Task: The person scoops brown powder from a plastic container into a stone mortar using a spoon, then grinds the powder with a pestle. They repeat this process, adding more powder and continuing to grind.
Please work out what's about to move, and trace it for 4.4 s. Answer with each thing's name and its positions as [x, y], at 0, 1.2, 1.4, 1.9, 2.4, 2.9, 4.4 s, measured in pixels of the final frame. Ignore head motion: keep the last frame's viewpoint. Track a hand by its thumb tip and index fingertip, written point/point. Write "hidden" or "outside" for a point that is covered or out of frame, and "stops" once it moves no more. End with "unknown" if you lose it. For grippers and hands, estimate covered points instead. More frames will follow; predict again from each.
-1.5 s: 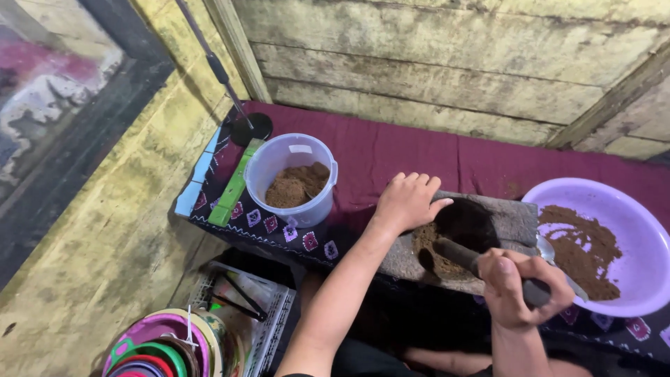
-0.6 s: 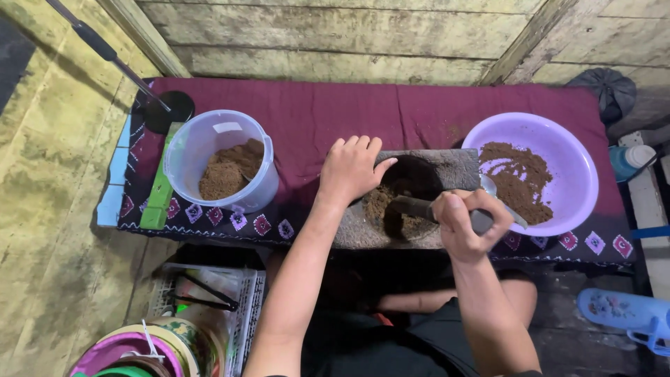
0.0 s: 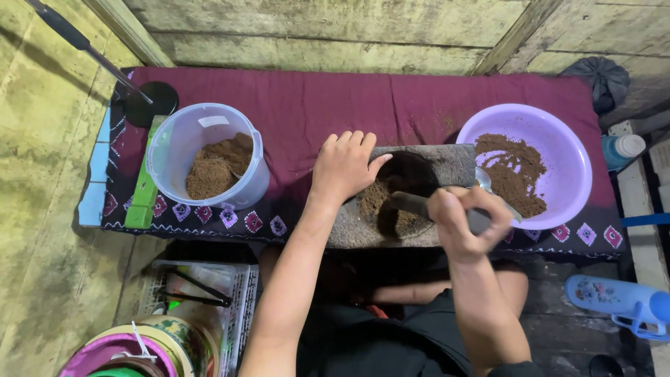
dark cylindrical pestle: [429, 208] [442, 206] [413, 198] [424, 202] [431, 207] [423, 202] [415, 201]
right hand: [442, 190]/[451, 224] [473, 197]/[484, 223] [435, 176]/[442, 193] [448, 180]/[456, 201] [462, 195]/[468, 222] [450, 190]/[458, 206] [432, 183]/[434, 210]

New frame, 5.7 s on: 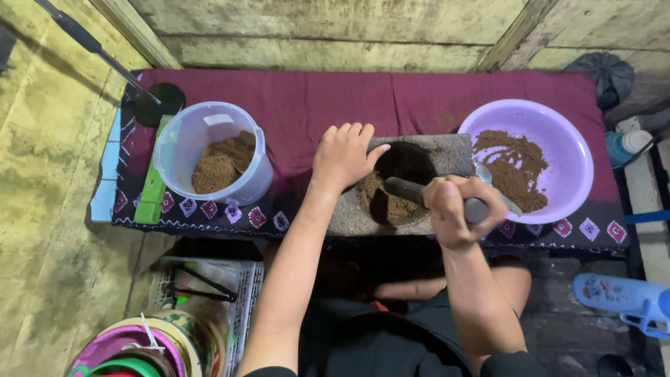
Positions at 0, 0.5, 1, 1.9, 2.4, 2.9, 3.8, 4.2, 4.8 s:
dark cylindrical pestle: [422, 195] [411, 192] [410, 189] [423, 189] [429, 196] [423, 193] [408, 195] stops
right hand: [443, 181]/[443, 211] [434, 178]/[436, 207] [428, 173]/[429, 201] [444, 181]/[444, 211] [444, 186]/[448, 220] [438, 188]/[444, 221] [428, 181]/[432, 211] [415, 185]/[420, 212] [418, 173]/[418, 202]

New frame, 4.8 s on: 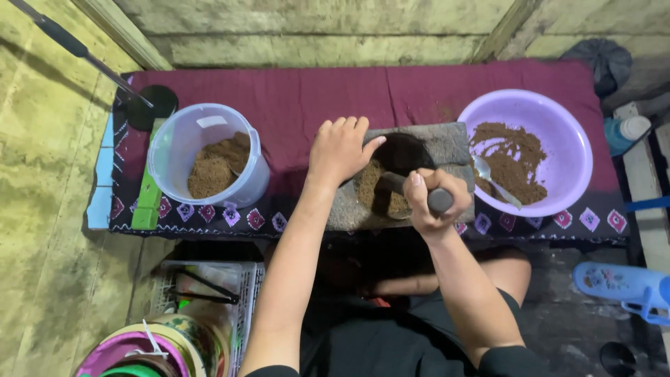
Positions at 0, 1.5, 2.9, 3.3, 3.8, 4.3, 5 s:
dark cylindrical pestle: [403, 185] [490, 198] [460, 189] [466, 210] stops
translucent plastic bucket of brown powder: [207, 156] [207, 156] [210, 158] [225, 157] [265, 131] [341, 125] [353, 124]
metal spoon: [495, 182] [495, 182] [495, 182] [495, 182] [526, 169] [500, 110] [362, 162]
left hand: [382, 136]/[361, 128] [377, 120]/[362, 117] [228, 188]/[207, 187] [248, 193]/[211, 184] [279, 204]/[199, 170] [335, 203]/[260, 142] [348, 198]/[271, 142]
right hand: [416, 165]/[417, 194] [571, 199]/[561, 215] [451, 181]/[476, 160] [506, 192]/[510, 172] [540, 171]/[537, 164] [575, 101]/[583, 107] [390, 173]/[385, 159]

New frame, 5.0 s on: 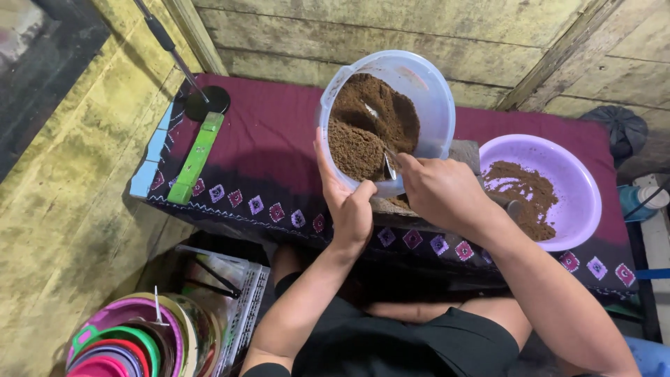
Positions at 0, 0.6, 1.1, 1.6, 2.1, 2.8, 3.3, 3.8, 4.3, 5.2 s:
translucent plastic bucket of brown powder: [386, 123] [379, 113] [324, 96] [317, 114] [337, 126] [332, 131] [323, 131] [323, 135] [325, 136] [315, 138]
metal spoon: [388, 155] [396, 130] [444, 130] [437, 163] [364, 152] [369, 152] [437, 161] [373, 163] [337, 178] [430, 160]
left hand: [371, 188]/[317, 129] [367, 178]/[311, 122] [332, 164]/[268, 122] [327, 171]/[264, 134] [345, 188]/[282, 150] [340, 187]/[281, 149] [331, 185]/[275, 151] [333, 190]/[275, 158] [335, 192]/[281, 160] [331, 188]/[272, 159]
right hand: [410, 176]/[407, 166] [425, 127]/[409, 131] [484, 129]/[468, 135] [465, 191]/[458, 187] [395, 179]/[387, 166] [399, 150]/[387, 153] [468, 170]/[459, 170] [410, 190]/[398, 167] [342, 170]/[339, 182] [455, 173]/[453, 178]

